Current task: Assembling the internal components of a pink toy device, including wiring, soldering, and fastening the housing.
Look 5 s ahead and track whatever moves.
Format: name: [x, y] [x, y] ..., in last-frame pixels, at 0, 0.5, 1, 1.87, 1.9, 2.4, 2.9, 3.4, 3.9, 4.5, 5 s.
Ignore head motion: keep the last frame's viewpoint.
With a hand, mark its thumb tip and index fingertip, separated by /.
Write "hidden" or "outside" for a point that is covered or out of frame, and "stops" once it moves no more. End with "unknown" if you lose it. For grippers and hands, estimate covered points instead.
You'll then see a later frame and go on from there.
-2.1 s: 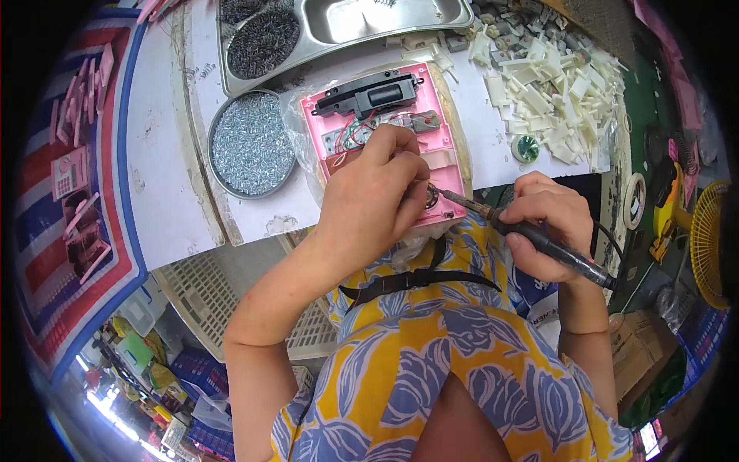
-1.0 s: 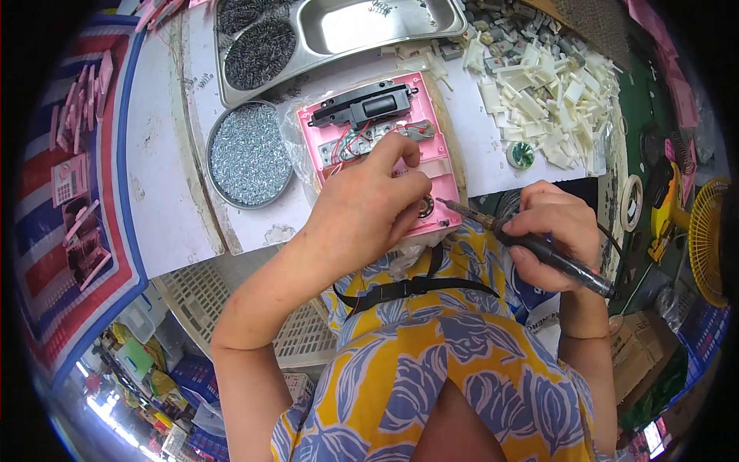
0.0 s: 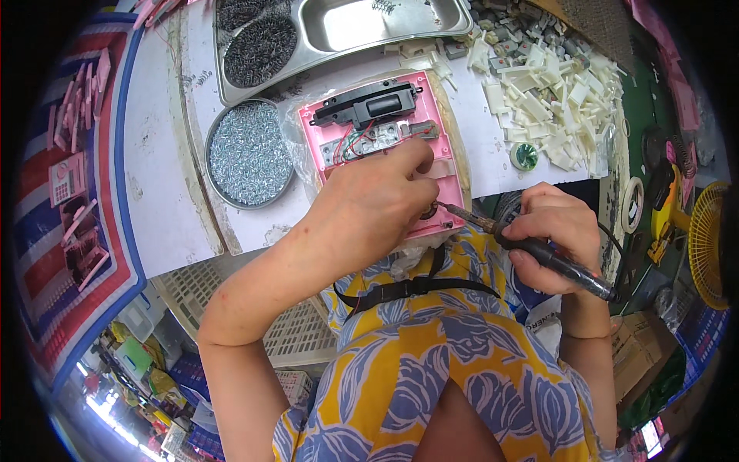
soldering iron: [539, 251] [538, 251] [537, 248] [693, 231] [690, 228] hidden hidden hidden hidden hidden hidden
thin red wires: [342, 152] [343, 151] [343, 153] [342, 157] [342, 157] [342, 159] [381, 152] [413, 147] [412, 141] [427, 151] [432, 151]
left hand: [413, 205]/[426, 193] [412, 206]/[424, 196] [413, 210]/[419, 198] [403, 203]/[422, 190] [403, 204]/[422, 191] [349, 181]/[343, 150] [419, 162]/[426, 139] [397, 151]/[405, 128] [397, 173]/[412, 145] [403, 171]/[420, 134] [409, 172]/[422, 136]
right hand: [512, 253]/[511, 233] [510, 253]/[510, 232] [508, 250]/[507, 229] [691, 212]/[694, 210] [692, 201]/[695, 200] [551, 217]/[547, 195] [454, 208]/[456, 187] [431, 134]/[455, 132] [433, 134]/[456, 134] [446, 138]/[459, 135] [447, 131]/[464, 130]

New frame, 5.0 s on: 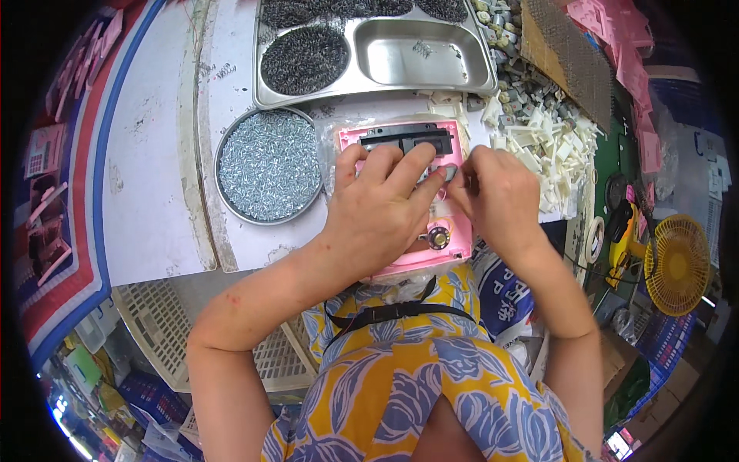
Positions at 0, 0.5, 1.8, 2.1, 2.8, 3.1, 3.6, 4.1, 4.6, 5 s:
thin red wires: [445, 188] [450, 174] hidden hidden hidden hidden hidden hidden hidden hidden
pink plastic back cover: hidden hidden hidden hidden [441, 175] [418, 189] [407, 194] stops
gray electric screwdriver: hidden hidden hidden hidden hidden hidden hidden hidden [668, 156] [661, 331]
left hand: [423, 205]/[440, 175] [408, 214]/[420, 192] [377, 270]/[417, 210] [383, 257]/[423, 186] [406, 203]/[350, 125] [383, 203]/[344, 134] [367, 234]/[344, 192] [280, 158]/[273, 158] [392, 227]/[389, 221] [415, 249]/[415, 243]

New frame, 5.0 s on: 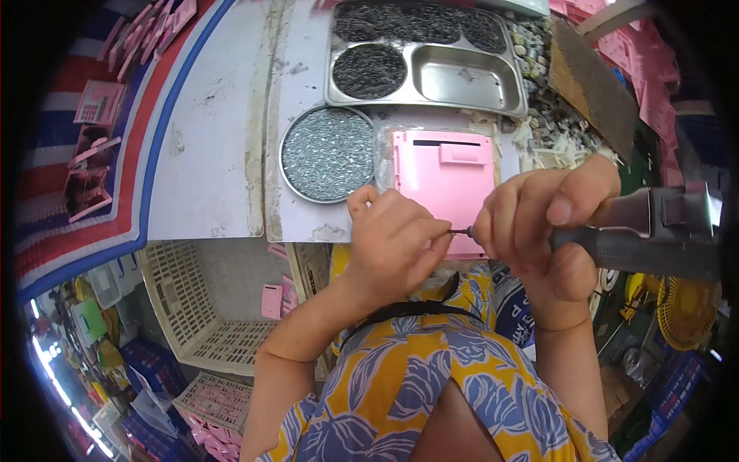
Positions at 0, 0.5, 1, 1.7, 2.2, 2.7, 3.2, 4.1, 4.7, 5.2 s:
gray electric screwdriver: [624, 237] [634, 231] [610, 288] [641, 295] [637, 230] [628, 222] [610, 188] [652, 167] [589, 99] [630, 214]
left hand: [446, 241]/[447, 233] [333, 144]/[322, 150] [327, 129]/[311, 138] [473, 265]/[482, 258] [359, 165]/[351, 152] [333, 129]/[320, 136] [347, 137]/[342, 136] [356, 155]/[351, 143] [384, 177]/[365, 172] [442, 236]/[440, 221]
right hand: [585, 260]/[567, 190] [584, 235]/[582, 183] [540, 288]/[550, 256] [606, 330]/[610, 276] [613, 254]/[607, 203] [559, 214]/[571, 182] [528, 189]/[534, 164] [593, 149]/[598, 122] [524, 101]/[527, 85] [571, 248]/[557, 185]

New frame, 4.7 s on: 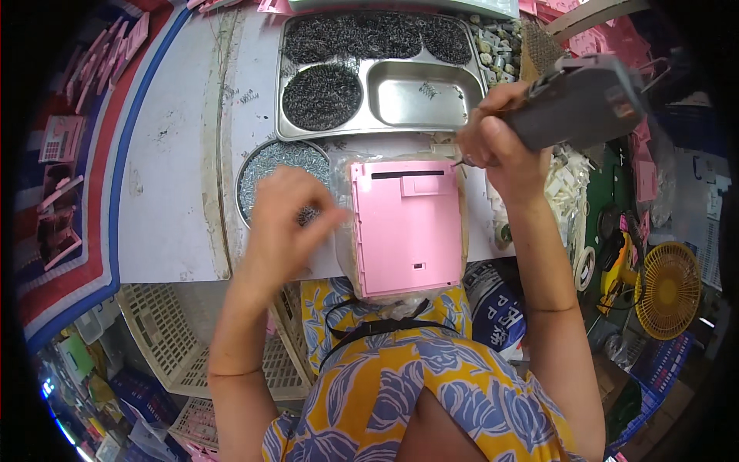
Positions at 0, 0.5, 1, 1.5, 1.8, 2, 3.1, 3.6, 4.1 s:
pink plastic back cover: [406, 228] [406, 228] [406, 228] [406, 228] [399, 239] [384, 240] stops
gray electric screwdriver: [560, 113] [591, 286] [490, 99] [440, 86] [497, 126] [492, 90] [469, 199] [478, 313] [495, 346]
left hand: [342, 213]/[322, 211] [406, 270]/[403, 258] [310, 200]/[300, 191] [338, 207]/[327, 204] [349, 210]/[346, 206] [351, 200]/[349, 195] [306, 187]/[302, 183] [364, 250]/[360, 244] [353, 267]/[372, 251]
right hand: [488, 126]/[491, 108] [528, 337]/[520, 262] [376, 124]/[380, 97] [338, 139]/[347, 106] [364, 153]/[367, 95] [389, 129]/[383, 77] [337, 228]/[359, 199] [390, 322]/[384, 234] [400, 353]/[406, 297]

